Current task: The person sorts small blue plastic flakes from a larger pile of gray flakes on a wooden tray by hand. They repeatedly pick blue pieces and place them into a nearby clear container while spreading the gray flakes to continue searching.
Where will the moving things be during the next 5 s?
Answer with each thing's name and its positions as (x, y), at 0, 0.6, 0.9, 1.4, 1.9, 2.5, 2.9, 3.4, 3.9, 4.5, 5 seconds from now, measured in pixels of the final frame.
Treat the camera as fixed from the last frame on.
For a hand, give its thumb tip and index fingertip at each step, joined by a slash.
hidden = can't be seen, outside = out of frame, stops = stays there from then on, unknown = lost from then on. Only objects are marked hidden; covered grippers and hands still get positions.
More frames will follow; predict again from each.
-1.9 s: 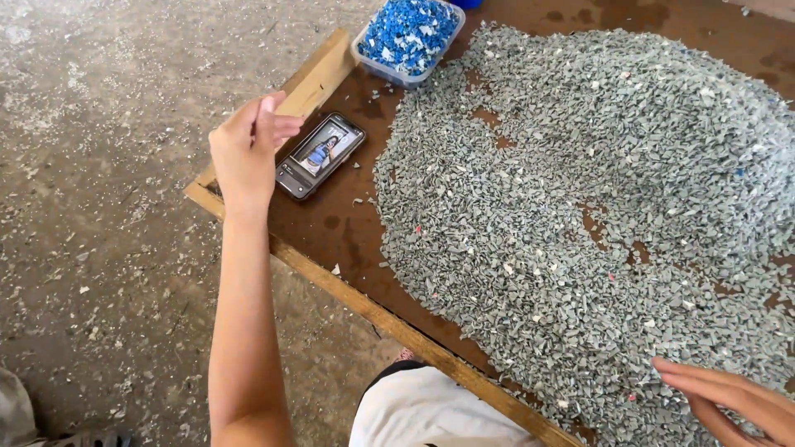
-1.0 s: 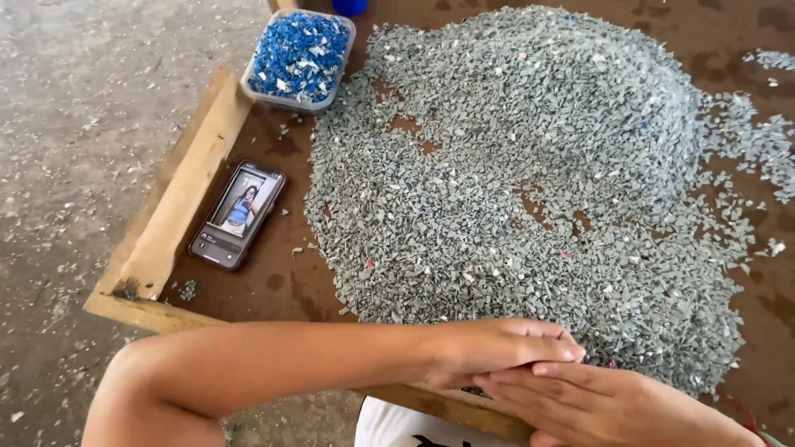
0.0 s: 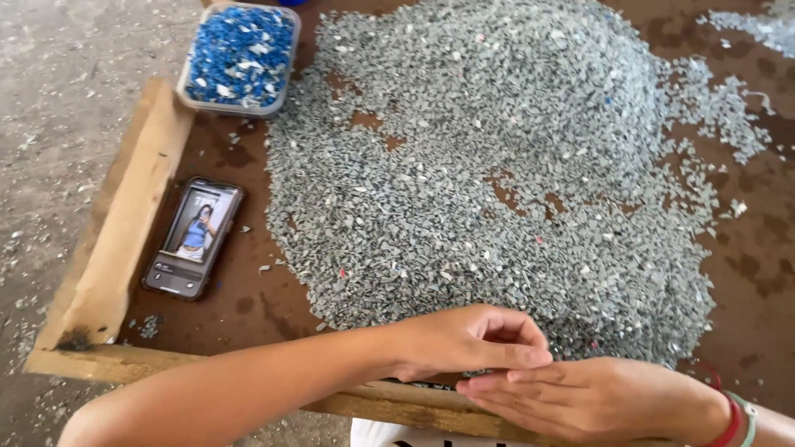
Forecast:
small blue plastic flake: hidden hidden hidden hidden hidden (486, 139) (486, 139) (486, 139) (486, 139) (493, 152) (432, 288)
left hand: (540, 354)/(545, 363) (544, 332)/(513, 352) (541, 343)/(551, 353) (533, 357)/(534, 352) (529, 333)/(511, 339) (506, 309)/(524, 336) (483, 314)/(495, 340) (477, 315)/(490, 342) (475, 308)/(490, 336) (470, 300)/(490, 327) (428, 251)/(472, 276)
right hand: (535, 411)/(475, 400) (542, 396)/(488, 381) (533, 398)/(481, 388) (528, 402)/(477, 390) (556, 207)/(545, 193) (490, 239)/(456, 187) (506, 237)/(480, 169) (489, 214)/(470, 172) (504, 184)/(489, 168) (499, 159)/(501, 149) (439, 272)/(462, 290)

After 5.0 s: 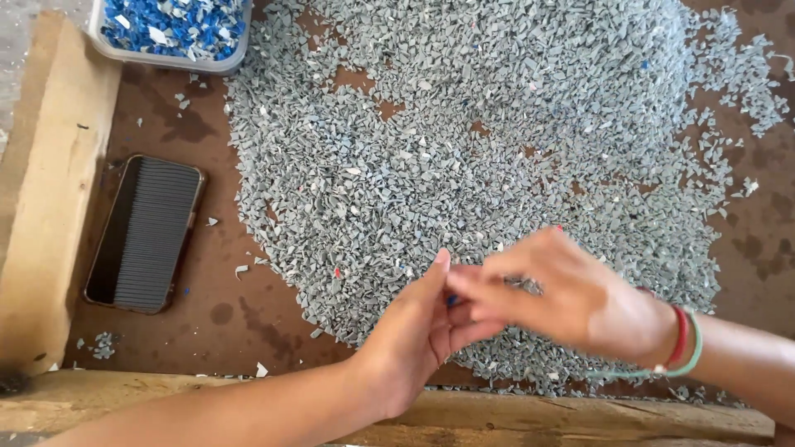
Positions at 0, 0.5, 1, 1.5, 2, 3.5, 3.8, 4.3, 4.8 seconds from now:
small blue plastic flake: (451, 299) (439, 298) (441, 298) (437, 295) (435, 290) (435, 291) (436, 294) stops
left hand: (444, 252)/(494, 281) (442, 250)/(487, 286) (443, 250)/(489, 287) (435, 243)/(486, 279) (431, 240)/(484, 271) (438, 245)/(494, 279) stops
right hand: (464, 285)/(491, 306) (469, 112)/(472, 101) (474, 111)/(480, 105) (489, 137)/(487, 144) (494, 179)/(490, 190) (477, 250)/(452, 157) (390, 170)/(384, 81) (382, 170)/(373, 157) (381, 168)/(387, 160)

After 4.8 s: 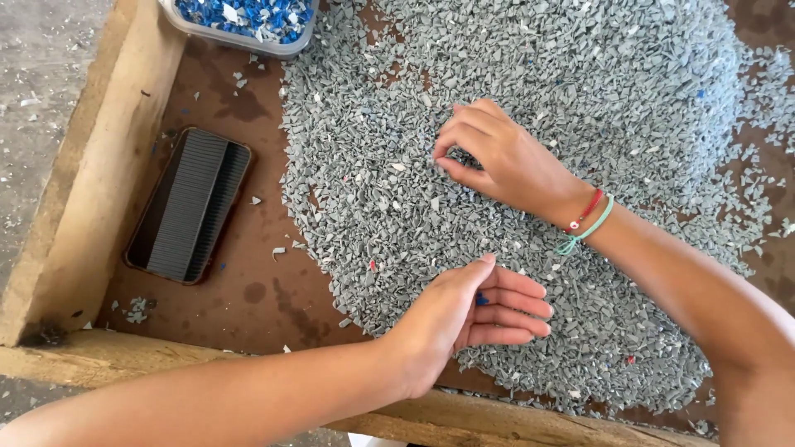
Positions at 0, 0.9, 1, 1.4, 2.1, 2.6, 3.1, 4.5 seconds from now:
right hand: (437, 165)/(443, 157) (483, 208)/(496, 215) (481, 251)/(508, 252) (501, 197)/(483, 163) (493, 283)/(466, 186) (464, 160)/(467, 75) (485, 260)/(460, 166) (410, 165)/(386, 90)

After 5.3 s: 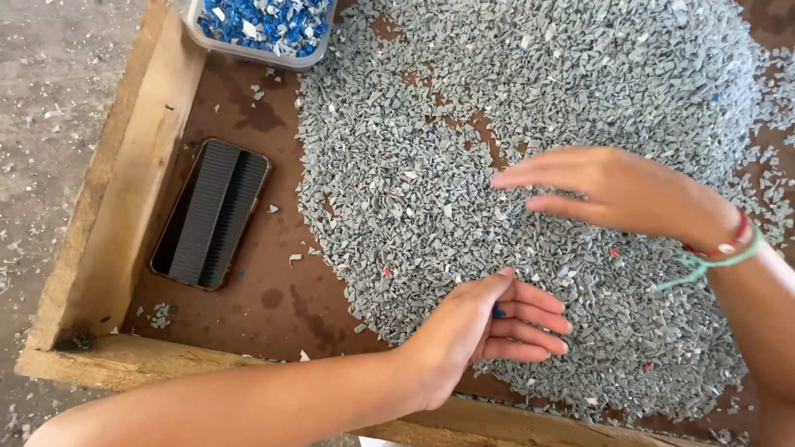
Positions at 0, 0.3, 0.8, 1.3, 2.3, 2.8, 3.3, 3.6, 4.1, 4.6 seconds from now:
right hand: (528, 213)/(493, 192) (456, 161)/(436, 127) (461, 134)/(446, 119) (476, 103)/(462, 84) (550, 234)/(534, 147) (644, 322)/(566, 238) (529, 257)/(486, 173) (602, 325)/(542, 235) (623, 214)/(599, 180) (657, 349)/(610, 251)

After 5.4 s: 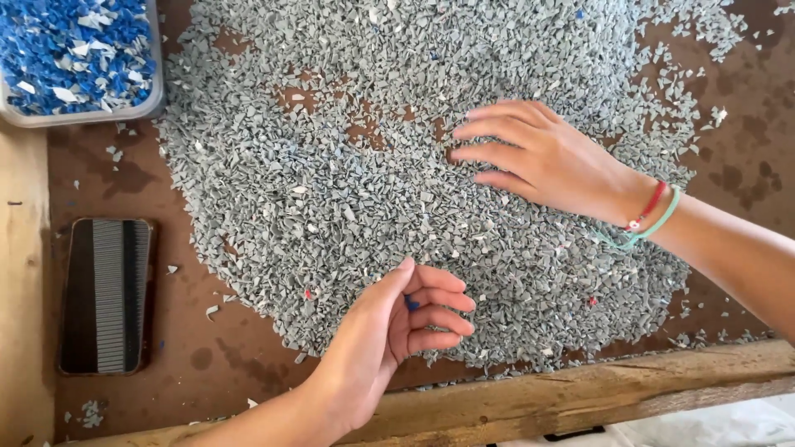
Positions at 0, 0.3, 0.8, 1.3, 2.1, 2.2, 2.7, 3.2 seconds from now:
left hand: (405, 259)/(463, 286) (404, 257)/(463, 283) (401, 254)/(460, 282) (388, 252)/(442, 256) outside outside outside (17, 346)/(4, 276)
right hand: (477, 189)/(456, 153) (457, 174)/(448, 160) (460, 178)/(452, 164) (444, 289)/(442, 268) (574, 268)/(539, 253) (568, 279)/(532, 271) (572, 299)/(529, 287) (549, 346)/(502, 341)

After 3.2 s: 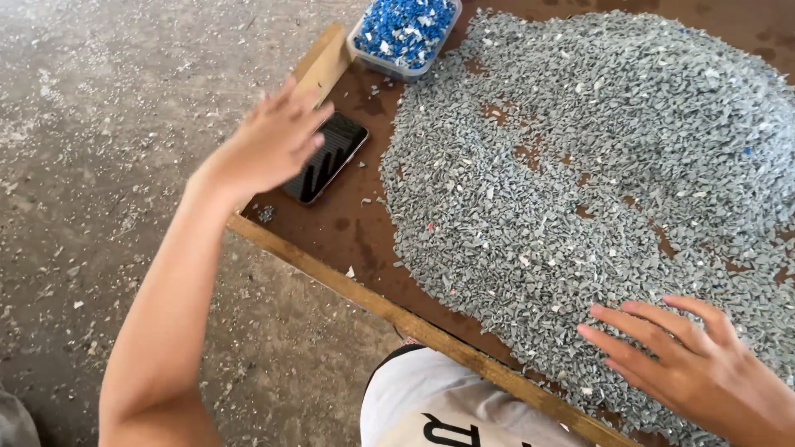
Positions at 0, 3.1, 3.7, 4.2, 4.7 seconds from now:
right hand: (615, 369)/(584, 326) (687, 218)/(660, 198) (649, 204)/(652, 198) (652, 204)/(662, 200) (652, 254)/(648, 270)

